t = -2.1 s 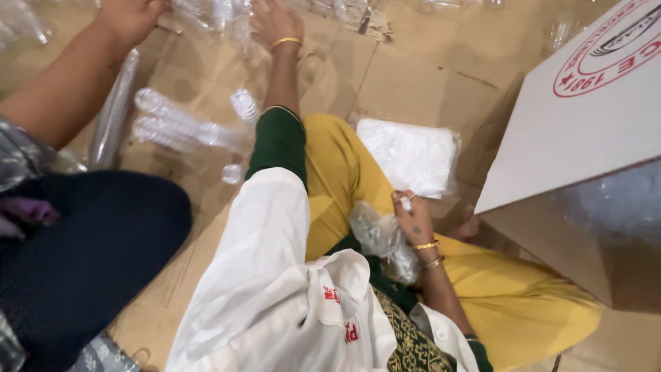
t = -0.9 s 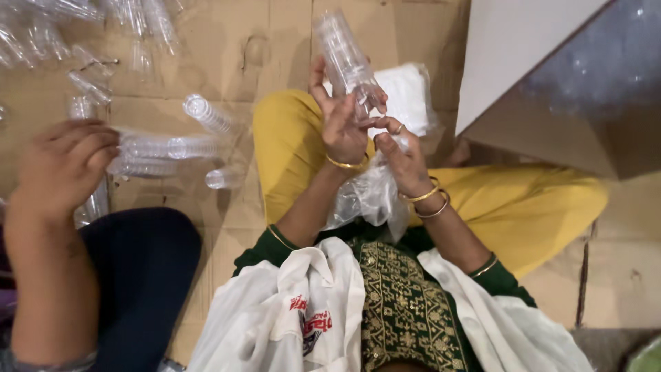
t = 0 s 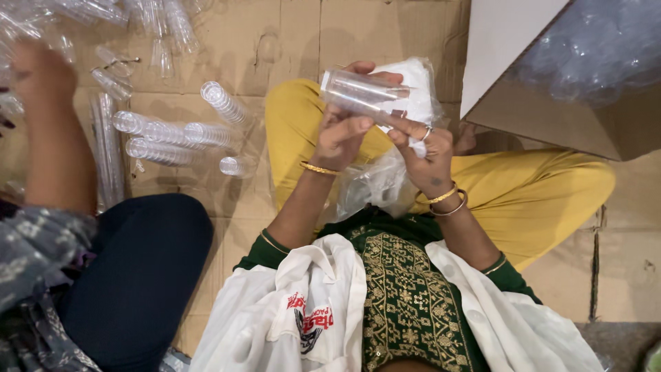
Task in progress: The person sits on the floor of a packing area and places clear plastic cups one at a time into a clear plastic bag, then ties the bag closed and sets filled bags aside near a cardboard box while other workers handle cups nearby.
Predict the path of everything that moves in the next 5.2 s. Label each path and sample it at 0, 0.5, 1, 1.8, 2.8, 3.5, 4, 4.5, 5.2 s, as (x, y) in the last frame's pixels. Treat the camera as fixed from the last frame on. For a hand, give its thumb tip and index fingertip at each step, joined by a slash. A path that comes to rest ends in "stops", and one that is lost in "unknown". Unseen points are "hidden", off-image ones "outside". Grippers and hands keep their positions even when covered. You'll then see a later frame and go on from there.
small stack of clear cups: (362, 95) (361, 107) (373, 113) (377, 108) (391, 109) (401, 113) (390, 125) (387, 128) (391, 123)
left hand: (368, 124)/(372, 65) (363, 136)/(373, 81) (362, 142)/(375, 81) (367, 131)/(372, 72) (381, 121)/(378, 78) (343, 19)/outside unknown
right hand: (391, 132)/(389, 119) (395, 142)/(417, 95) (381, 159)/(412, 101) (386, 148)/(417, 101) (384, 148)/(420, 100) (399, 130)/(412, 112) (390, 138)/(399, 123) (386, 144)/(394, 126) (391, 138)/(397, 121)

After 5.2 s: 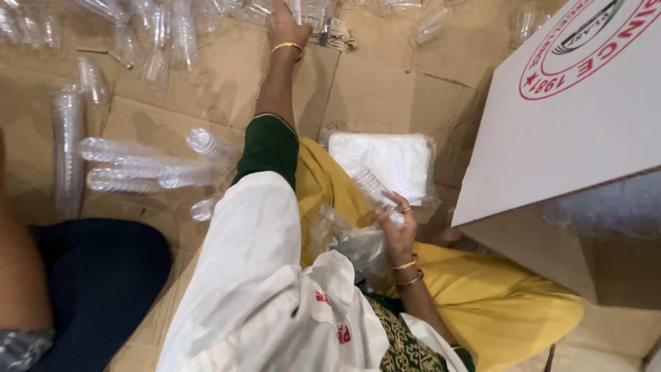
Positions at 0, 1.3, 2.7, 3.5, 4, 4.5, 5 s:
bunch of clear plastic bags: (356, 246) (340, 264) (339, 199) (328, 265) (327, 260) (314, 177) (289, 215)
small stack of clear cups: (379, 195) (318, 220) hidden hidden hidden hidden hidden
few nested clear cups: (297, 10) (290, 200) hidden hidden hidden hidden hidden
clear plastic bag: hidden hidden hidden (235, 331) (183, 326) (205, 215) (143, 250)
left hand: (309, 18)/outside (303, 258)/(323, 198) (212, 220)/(167, 207) (295, 266)/(286, 258) (219, 246)/(223, 233) (217, 173)/(216, 172) (159, 188)/(116, 193)
right hand: (376, 211)/(386, 194) (339, 253)/(383, 203) (361, 200)/(358, 188) (333, 227)/(339, 212) (284, 236)/(275, 217) (249, 181)/(248, 174) (277, 180)/(263, 163)

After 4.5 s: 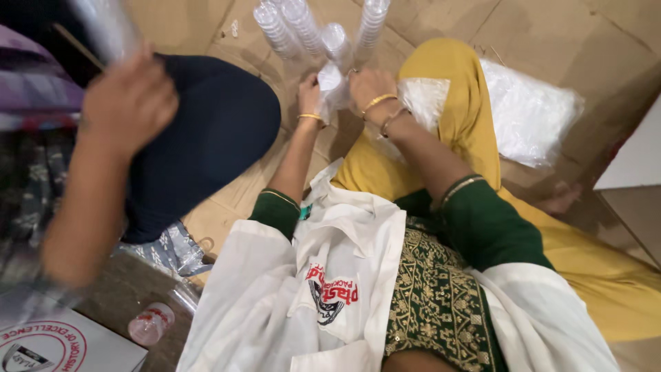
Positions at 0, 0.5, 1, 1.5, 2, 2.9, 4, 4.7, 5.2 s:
bunch of clear plastic bags: (418, 105) (411, 124) (414, 125) (412, 136) (411, 128) (424, 127) (388, 146) (368, 154) (369, 170)
short stack of clear cups: (332, 83) (332, 83) (332, 83) (332, 83) (332, 83) (332, 83) hidden (333, 98) (296, 118)
tall stack of clear cups: (275, 29) (275, 29) (262, 40) (271, 62) (304, 55) (310, 63) (310, 63) (330, 72) (241, 78)
clear plastic bag: hidden hidden hidden hidden hidden (396, 136) (334, 134) (332, 78) (252, 86)
left hand: (328, 70)/(326, 69) (288, 61)/(251, 53) (291, 49)/(251, 36) (297, 66)/(255, 49) (337, 84)/(313, 56) (396, 96)/(390, 95) (296, 79)/(291, 67) (343, 111)/(341, 93) (304, 87)/(308, 77)
right hand: (355, 89)/(356, 82) (416, 85)/(409, 63) (428, 81)/(433, 61) (433, 80)/(437, 81) (433, 83)/(427, 85) (438, 92)/(437, 92) (376, 107)/(388, 106) (355, 93)/(360, 86) (384, 122)/(392, 127)

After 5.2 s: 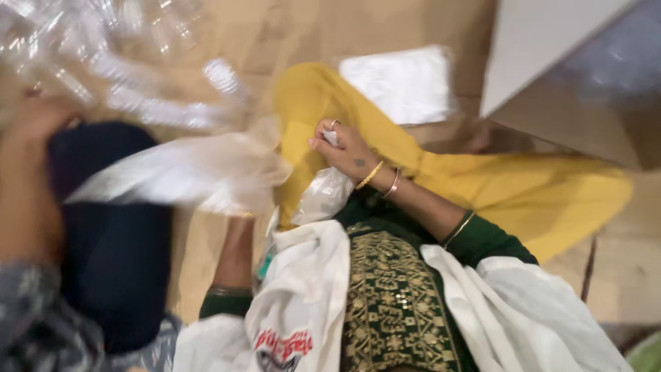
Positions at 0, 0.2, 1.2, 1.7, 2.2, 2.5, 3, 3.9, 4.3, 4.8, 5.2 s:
bunch of clear plastic bags: (324, 192) (347, 189) hidden (348, 168) (366, 123) (352, 125) (351, 152) (310, 156) (300, 158) (283, 163) (303, 177)
tall stack of clear cups: (170, 176) (136, 191) hidden hidden hidden hidden hidden hidden hidden hidden hidden
clear plastic bag: (186, 176) (155, 200) hidden hidden hidden hidden hidden hidden hidden hidden hidden
clear plastic bag: hidden hidden hidden hidden hidden hidden hidden (302, 155) (298, 164) (278, 171) (266, 172)
left hand: (233, 152)/(233, 142) (81, 127)/(89, 119) unknown
right hand: (313, 145)/(324, 145) (348, 141)/(355, 146) (324, 150)/(324, 143) (395, 108)/(385, 93) (450, 135)/(462, 58) (601, 316)/(596, 326) (343, 104)/(351, 103) (302, 104)/(317, 89) (296, 90)/(300, 101) (277, 95)/(276, 116) (284, 106)/(292, 117)

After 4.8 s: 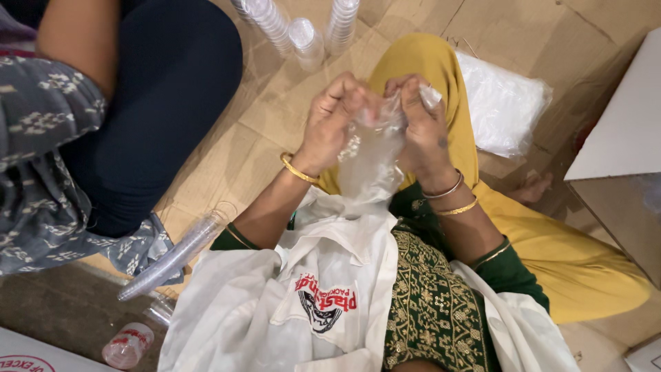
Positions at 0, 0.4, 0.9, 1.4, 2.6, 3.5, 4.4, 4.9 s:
bunch of clear plastic bags: (380, 150) (379, 167) (336, 140) (340, 145) (415, 140) (422, 152) (417, 146) (418, 157)
medium stack of clear cups: (306, 41) (306, 41) (306, 41) (312, 97) (339, 97) stops
tall stack of clear cups: (270, 23) (270, 23) (270, 23) (270, 23) (277, 24) (273, 38) (317, 52) (331, 62)
clear plastic bag: (368, 153) (367, 142) (321, 73) (313, 95) (360, 115) stops
clear plastic bag: hidden hidden hidden hidden hidden (385, 130) (386, 107) (393, 127)
left hand: (354, 91)/(354, 106) (321, 93)/(321, 82) (294, 37)/(297, 36) (293, 76)/(306, 71) (300, 46)/(255, 26) (294, 62)/(256, 32) (336, 80)/(295, 41) (370, 136)/(331, 95)
right hand: (412, 83)/(393, 100) (399, 92)/(397, 104) (341, 48)/(336, 57) (315, 91)/(319, 85) (455, 89)/(432, 90) (450, 105)/(452, 103) (437, 105)/(447, 104) (435, 105)/(427, 114)

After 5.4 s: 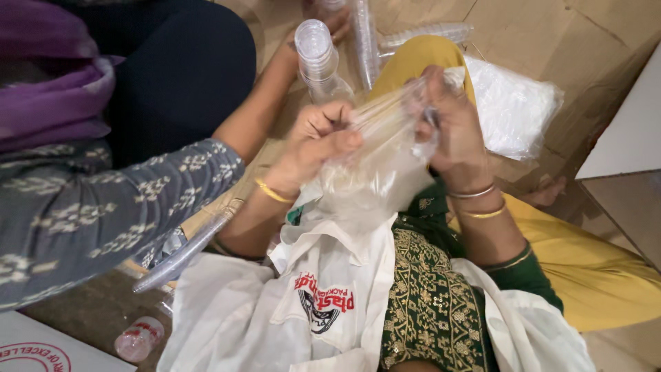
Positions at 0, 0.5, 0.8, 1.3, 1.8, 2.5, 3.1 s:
bunch of clear plastic bags: (413, 165) (400, 130) (406, 134) (407, 141) hidden hidden hidden
medium stack of clear cups: (325, 88) (333, 94) (336, 96) (321, 94) (481, 208) hidden hidden
tall stack of clear cups: (315, 50) (312, 38) (339, 62) (318, 70) (574, 147) hidden hidden
clear plastic bag: (374, 155) (308, 43) (343, 69) (321, 77) (601, 166) hidden hidden
left hand: (360, 133)/(357, 133) (284, 62)/(292, 55) (322, 102)/(311, 76) (329, 106)/(338, 92) (471, 243)/(488, 219) outside outside
right hand: (432, 76)/(421, 92) (346, 40)/(353, 34) (351, 78)/(356, 58) (346, 95)/(345, 80) (440, 194)/(426, 175) (396, 174)/(395, 167) (407, 169)/(401, 169)

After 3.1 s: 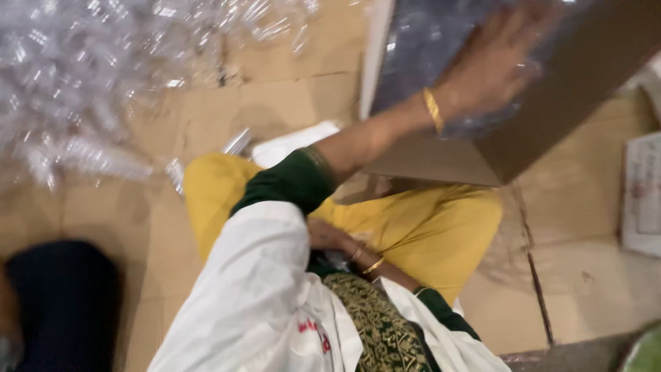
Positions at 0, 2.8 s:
right hand: (296, 237)/(296, 241) (213, 187)/(198, 163)

